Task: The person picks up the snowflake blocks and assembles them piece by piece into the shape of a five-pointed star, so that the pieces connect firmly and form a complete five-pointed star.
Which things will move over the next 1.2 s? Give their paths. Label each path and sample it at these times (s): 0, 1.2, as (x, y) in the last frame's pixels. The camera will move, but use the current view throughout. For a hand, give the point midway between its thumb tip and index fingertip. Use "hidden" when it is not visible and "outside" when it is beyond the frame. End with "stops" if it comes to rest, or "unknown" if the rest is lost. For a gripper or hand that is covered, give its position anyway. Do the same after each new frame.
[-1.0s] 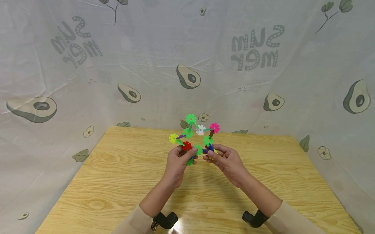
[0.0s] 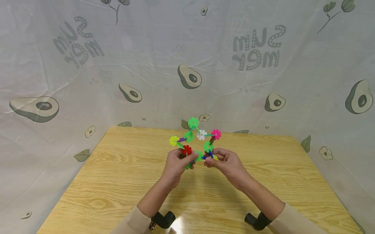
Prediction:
right hand: (210, 157) (222, 142)

